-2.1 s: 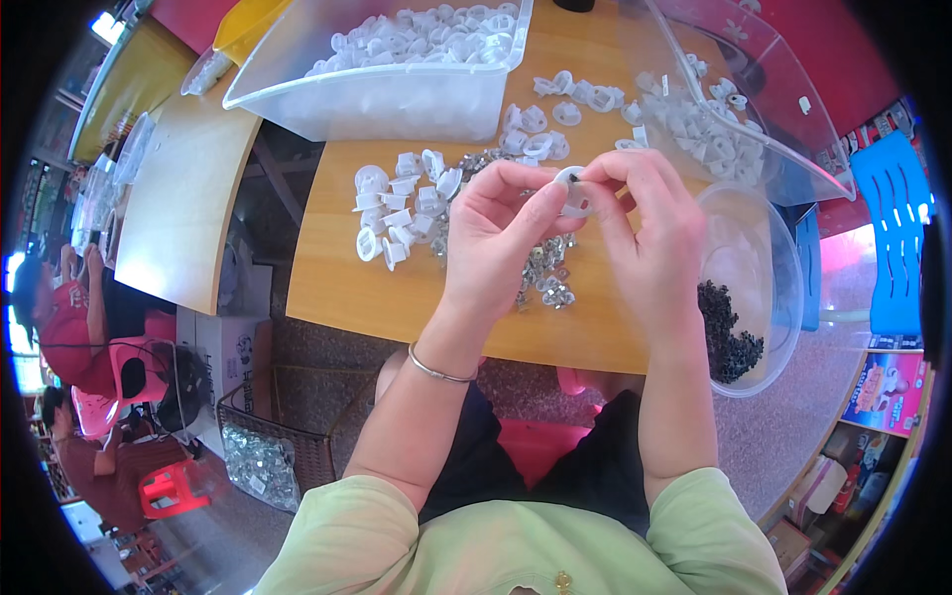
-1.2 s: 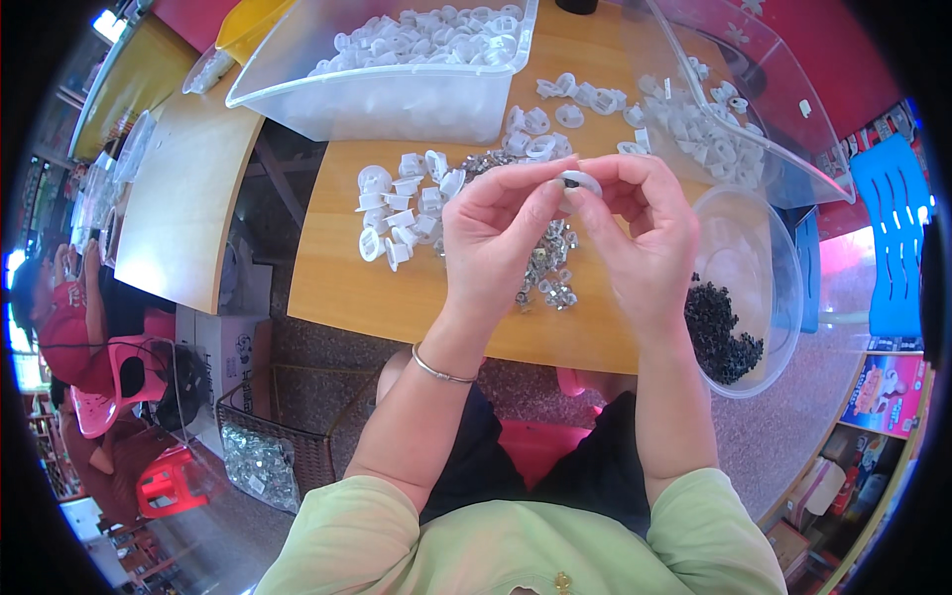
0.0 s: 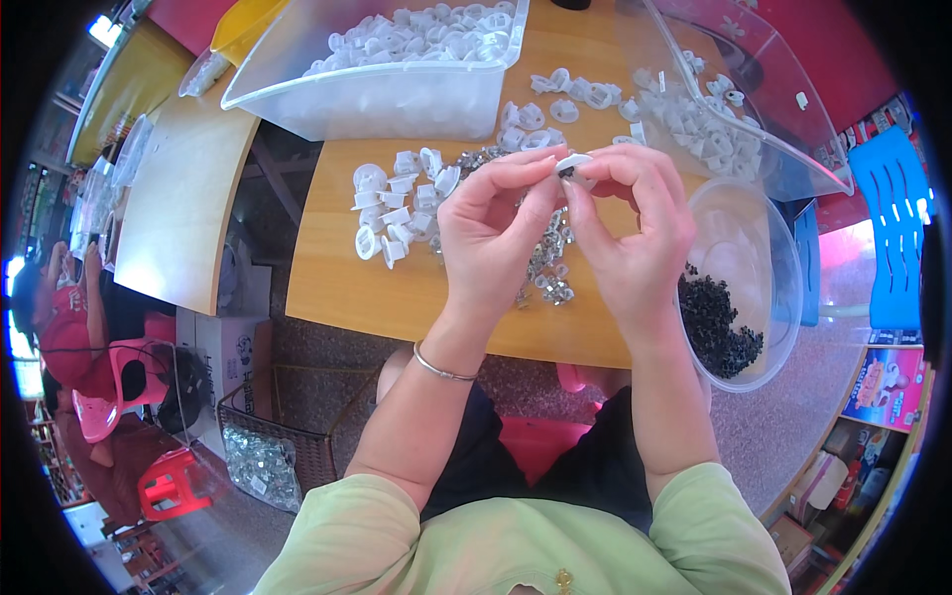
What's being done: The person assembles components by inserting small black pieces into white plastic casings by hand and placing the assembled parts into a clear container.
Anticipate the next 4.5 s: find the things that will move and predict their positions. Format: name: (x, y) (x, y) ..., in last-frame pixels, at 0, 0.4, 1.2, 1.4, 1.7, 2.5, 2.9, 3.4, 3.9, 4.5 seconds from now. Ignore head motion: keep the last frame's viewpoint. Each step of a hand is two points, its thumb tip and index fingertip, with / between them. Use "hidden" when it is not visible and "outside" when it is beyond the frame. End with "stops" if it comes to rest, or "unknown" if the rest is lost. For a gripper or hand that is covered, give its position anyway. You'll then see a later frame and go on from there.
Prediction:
left hand: (553, 182)/(559, 161) (557, 189)/(562, 165) (556, 184)/(557, 162) (544, 177)/(542, 154) (546, 180)/(546, 159) (555, 193)/(559, 173) (555, 195)/(543, 202) (556, 196)/(549, 171) (549, 180)/(551, 155) (563, 197)/(565, 174)
right hand: (580, 182)/(597, 168) (582, 182)/(597, 167) (583, 183)/(595, 173) (576, 181)/(586, 167) (573, 180)/(589, 161) (578, 188)/(599, 174) (572, 201)/(594, 177) (588, 184)/(595, 159) (593, 176)/(590, 154) (586, 186)/(597, 169)

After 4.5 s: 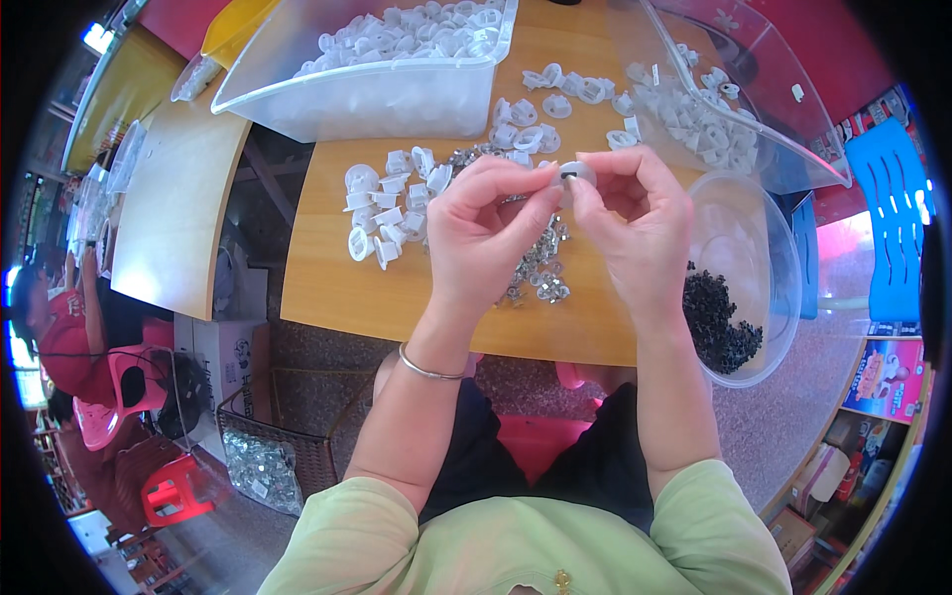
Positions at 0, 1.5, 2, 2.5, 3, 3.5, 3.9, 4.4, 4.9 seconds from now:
white plastic casing: (574, 178) (556, 171) (562, 179) (650, 162) hidden hidden hidden hidden hidden
white plastic casing: hidden hidden hidden hidden hidden (592, 135) (580, 126) (588, 144) (600, 171)
left hand: (557, 194)/(558, 170) (544, 186)/(539, 169) (547, 191)/(542, 187) (562, 189)/(562, 163) (617, 226)/(643, 180) (616, 214)/(630, 180) (615, 196)/(621, 143) (583, 156)/(589, 117) (609, 156)/(609, 147)
right hand: (580, 183)/(591, 164) (574, 178)/(578, 161) (572, 193)/(592, 181) (684, 156)/(701, 143) (750, 193)/(750, 183) (691, 259)/(687, 246) (717, 254)/(710, 245) (714, 229)/(709, 218) (693, 165)/(671, 148)

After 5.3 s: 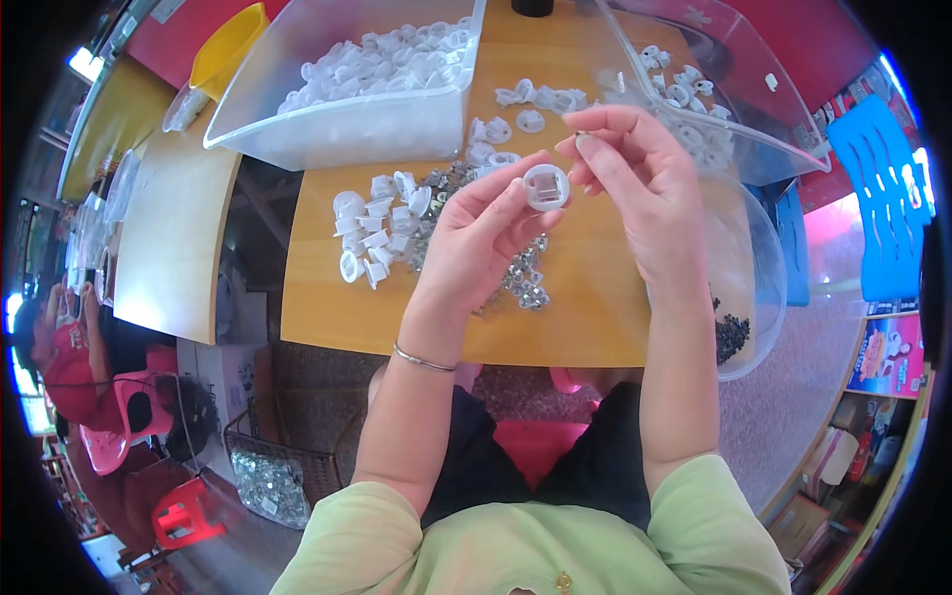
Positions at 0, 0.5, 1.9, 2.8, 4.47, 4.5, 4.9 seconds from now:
white plastic casing: (546, 187) (528, 198) (527, 196) (531, 211) (531, 222) stops
small black insert: (580, 134) (588, 175) hidden hidden hidden hidden hidden
left hand: (520, 175)/(545, 154) (504, 195)/(523, 158) (515, 222)/(516, 155) (526, 240)/(527, 174) (525, 251)/(529, 184) (525, 252)/(529, 185) (528, 256)/(532, 192)
right hand: (595, 142)/(580, 128) (592, 179)/(590, 166) (543, 224)/(549, 198) (548, 232)/(549, 215) (546, 243)/(547, 226) stops

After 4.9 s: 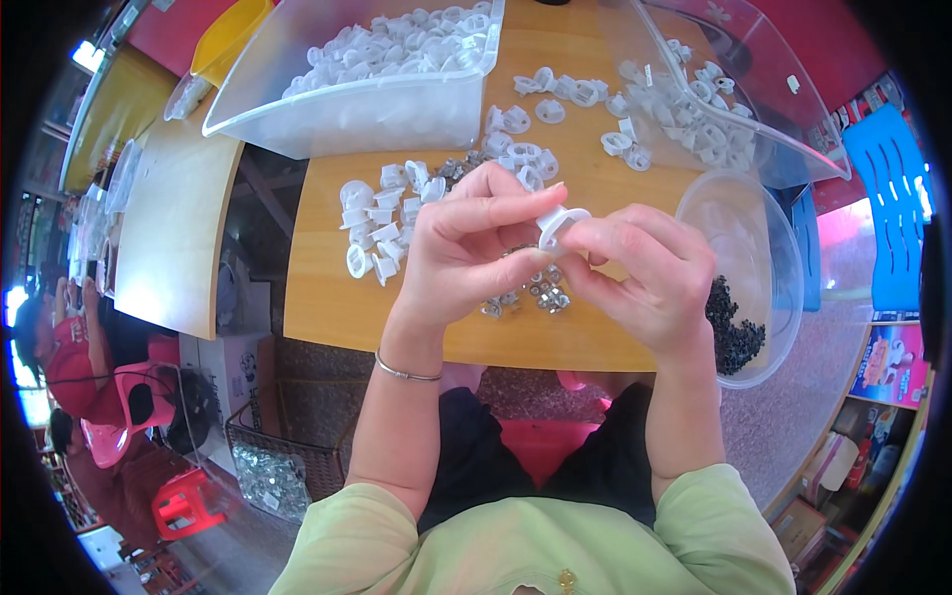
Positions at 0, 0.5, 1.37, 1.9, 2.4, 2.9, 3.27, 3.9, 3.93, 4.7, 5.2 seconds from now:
white plastic casing: (561, 228) (554, 211) (566, 211) (567, 208) (570, 207) (565, 205) (570, 209) (575, 211) (576, 211) (563, 194) (548, 203)
left hand: (554, 258)/(561, 188) (543, 242)/(544, 180) (549, 240)/(557, 186) (562, 231)/(557, 196) (555, 220)/(555, 194) (553, 221)/(549, 189) (557, 221)/(556, 194) (560, 224)/(563, 200) (560, 224)/(563, 201) (551, 212)/(551, 174) (548, 208)/(535, 193)
right hand: (580, 245)/(583, 231) (591, 218)/(611, 174) (572, 217)/(584, 215) (576, 217)/(578, 202) (580, 213)/(579, 200) (575, 210)/(577, 200) (582, 217)/(583, 204) (586, 218)/(587, 204) (586, 217)/(587, 204) (584, 204)/(578, 185) (578, 211)/(565, 189)

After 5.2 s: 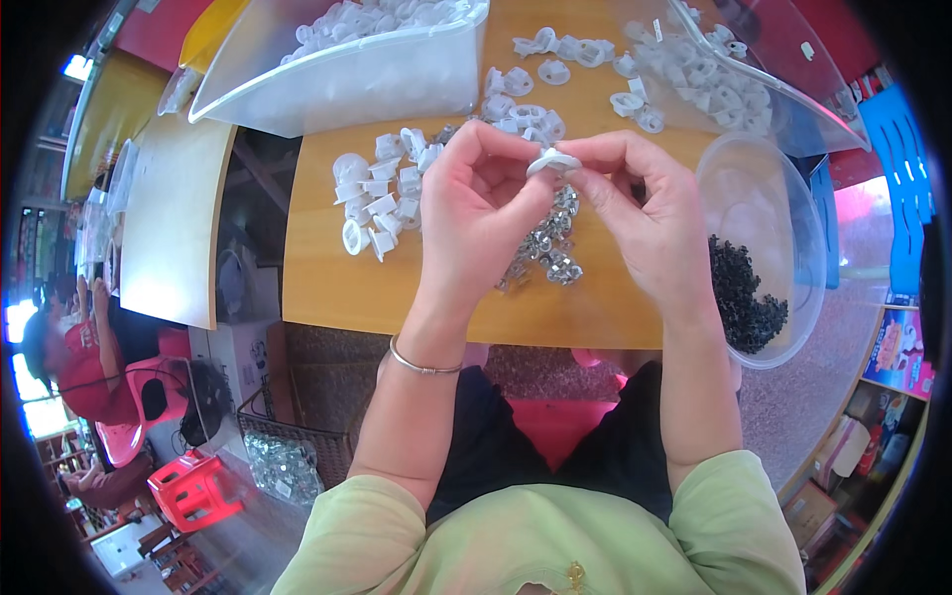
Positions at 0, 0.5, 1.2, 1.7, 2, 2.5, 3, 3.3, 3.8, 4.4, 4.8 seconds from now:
white plastic casing: (553, 164) (553, 173) (555, 170) (526, 137) (502, 133) (523, 142) (555, 154) (561, 160) (583, 169) (591, 174) (591, 174)
small black insert: hidden hidden hidden (621, 174) (613, 154) (620, 159) (649, 167) (651, 167) (617, 165) (604, 162) (602, 162)
left hand: (553, 170)/(538, 154) (554, 180)/(536, 167) (552, 180)/(558, 141) (519, 144)/(527, 96) (470, 127)/(512, 95) (481, 132)/(527, 96) (517, 153)/(549, 103) (533, 166)/(547, 109) (568, 183)/(567, 132) (589, 206)/(578, 162) (590, 203)/(581, 161)
right hand: (587, 172)/(572, 148) (587, 176)/(572, 161) (585, 175)/(577, 159) (635, 143)/(600, 119) (629, 146)/(594, 122) (637, 159)/(615, 112) (669, 170)/(654, 140) (658, 170)/(648, 148) (635, 174)/(634, 151) (615, 172)/(632, 158) (618, 166)/(633, 158)

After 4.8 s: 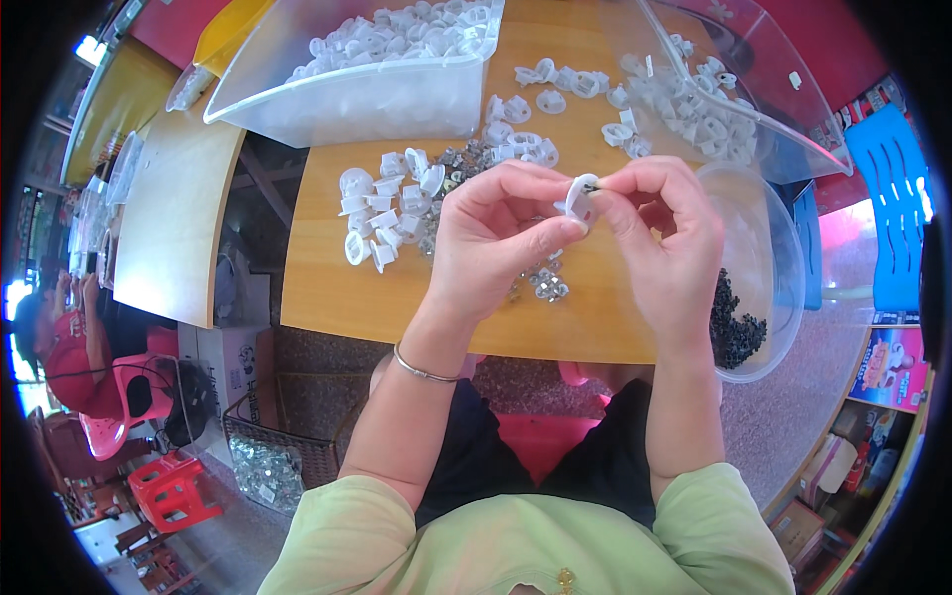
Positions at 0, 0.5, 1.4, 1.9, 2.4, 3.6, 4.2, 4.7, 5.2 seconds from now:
white plastic casing: (580, 199) (580, 199) (578, 199) (576, 188) (581, 196) (576, 188) (578, 191) (562, 187) (562, 191)
small black insert: (591, 189) (590, 187) (587, 189) (585, 181) (588, 187) (572, 190) (565, 186) stops
left hand: (578, 225)/(572, 188) (581, 222)/(571, 187) (580, 225)/(570, 194) (577, 211)/(565, 165) (580, 227)/(578, 177) (561, 195)/(560, 185) (571, 202)/(562, 196) (550, 186)/(547, 176) (561, 191)/(552, 180)
right hand: (604, 193)/(618, 186) (602, 190)/(609, 185) (600, 196)/(612, 189) (599, 186)/(603, 164) (601, 190)/(604, 173) (584, 193)/(591, 170) (584, 199)/(595, 181) (585, 192)/(583, 167) (590, 193)/(588, 174)

